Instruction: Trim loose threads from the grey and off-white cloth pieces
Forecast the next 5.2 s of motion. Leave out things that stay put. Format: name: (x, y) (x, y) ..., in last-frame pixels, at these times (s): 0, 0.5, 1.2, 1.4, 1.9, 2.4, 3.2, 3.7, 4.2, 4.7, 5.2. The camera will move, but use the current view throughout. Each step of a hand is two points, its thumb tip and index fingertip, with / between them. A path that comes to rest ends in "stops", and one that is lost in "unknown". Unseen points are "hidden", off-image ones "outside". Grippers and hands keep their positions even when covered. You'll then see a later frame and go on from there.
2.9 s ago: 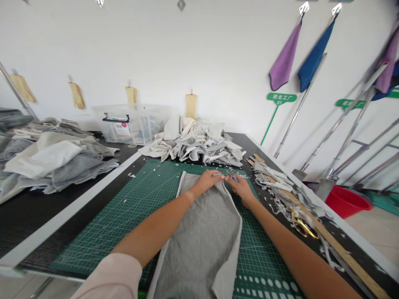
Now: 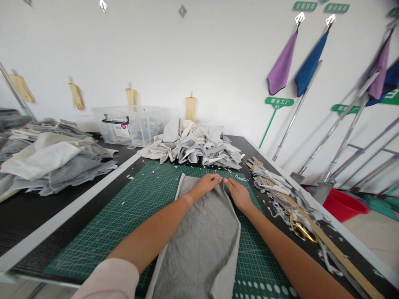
grey cloth with off-white edging: (199, 240) (199, 241) (199, 240) (199, 239) (200, 234) (199, 194) (182, 173) (188, 204) (198, 219) (195, 220) (193, 220)
small blue thread snips: (226, 182) (225, 182) (229, 182) (228, 184) (225, 185) (225, 187) (245, 171) (271, 177) (236, 187) stops
left hand: (222, 179)/(222, 182) (222, 180)/(223, 183) (222, 179)/(223, 181) (222, 179)/(223, 181) (217, 171)/(219, 173) (192, 132)/(194, 133) (147, 93)/(154, 98) (140, 142)/(134, 140) (197, 170)/(195, 170) (226, 188)/(225, 187) (224, 187)/(224, 185)
right hand: (227, 180)/(228, 189) (226, 181)/(228, 189) (225, 181)/(226, 185) (224, 183)/(224, 186) (222, 187)/(226, 193) (222, 188)/(224, 193) (235, 173)/(244, 180) (258, 181)/(265, 187) (229, 186)/(241, 196) (229, 188)/(230, 188) (230, 187)/(230, 188)

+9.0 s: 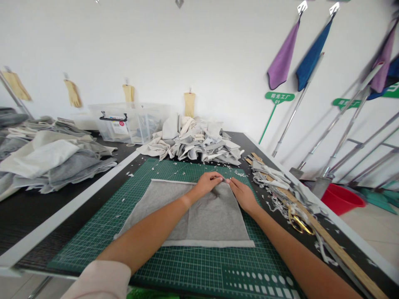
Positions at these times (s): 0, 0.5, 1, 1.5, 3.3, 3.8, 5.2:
grey cloth with off-white edging: (193, 215) (193, 216) (193, 215) (193, 215) (206, 158) (203, 156) (190, 227)
small blue thread snips: hidden hidden hidden hidden (272, 163) (350, 161) (236, 183)
left hand: (224, 179)/(224, 180) (223, 179)/(224, 181) (223, 180)/(224, 182) (223, 180)/(224, 182) (192, 102)/(194, 104) (74, 54)/(124, 75) (226, 181)/(226, 181)
right hand: (229, 181)/(231, 190) (228, 181)/(232, 190) (228, 182)/(231, 190) (228, 182)/(229, 189) (260, 160)/(263, 168) (309, 154)/(327, 174) (229, 182)/(229, 188)

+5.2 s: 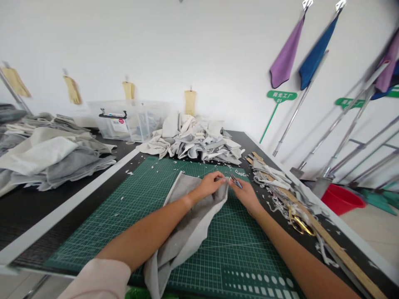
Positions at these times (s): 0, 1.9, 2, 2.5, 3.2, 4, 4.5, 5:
grey cloth with off-white edging: (189, 226) (188, 227) (188, 227) (188, 227) (188, 227) (188, 227) (188, 225) (204, 185)
small blue thread snips: (237, 183) (231, 182) (231, 182) (230, 181) (230, 182) (230, 181) (231, 185) (232, 189)
left hand: (226, 181)/(226, 180) (225, 179)/(227, 180) (225, 180)/(227, 180) (226, 180)/(227, 182) (226, 181)/(226, 183) (228, 181)/(227, 185) (225, 171)/(227, 175) (203, 126)/(206, 128)

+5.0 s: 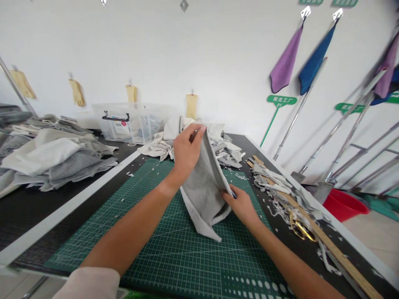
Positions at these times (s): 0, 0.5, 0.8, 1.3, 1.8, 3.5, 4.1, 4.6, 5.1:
grey cloth with off-white edging: (204, 188) (191, 166) (178, 162) (200, 188) (189, 217) (196, 220) stops
small blue thread snips: (233, 193) (258, 178) (266, 176) (320, 170) (243, 183) (240, 187) stops
left hand: (204, 130)/(207, 132) (170, 92)/(175, 94) (144, 72)/(153, 76) (118, 105)/(131, 108) unknown
right hand: (225, 192)/(225, 197) (245, 177)/(246, 178) (253, 174)/(254, 173) (304, 167)/(311, 185) (236, 184)/(246, 193) (233, 186)/(235, 192) unknown

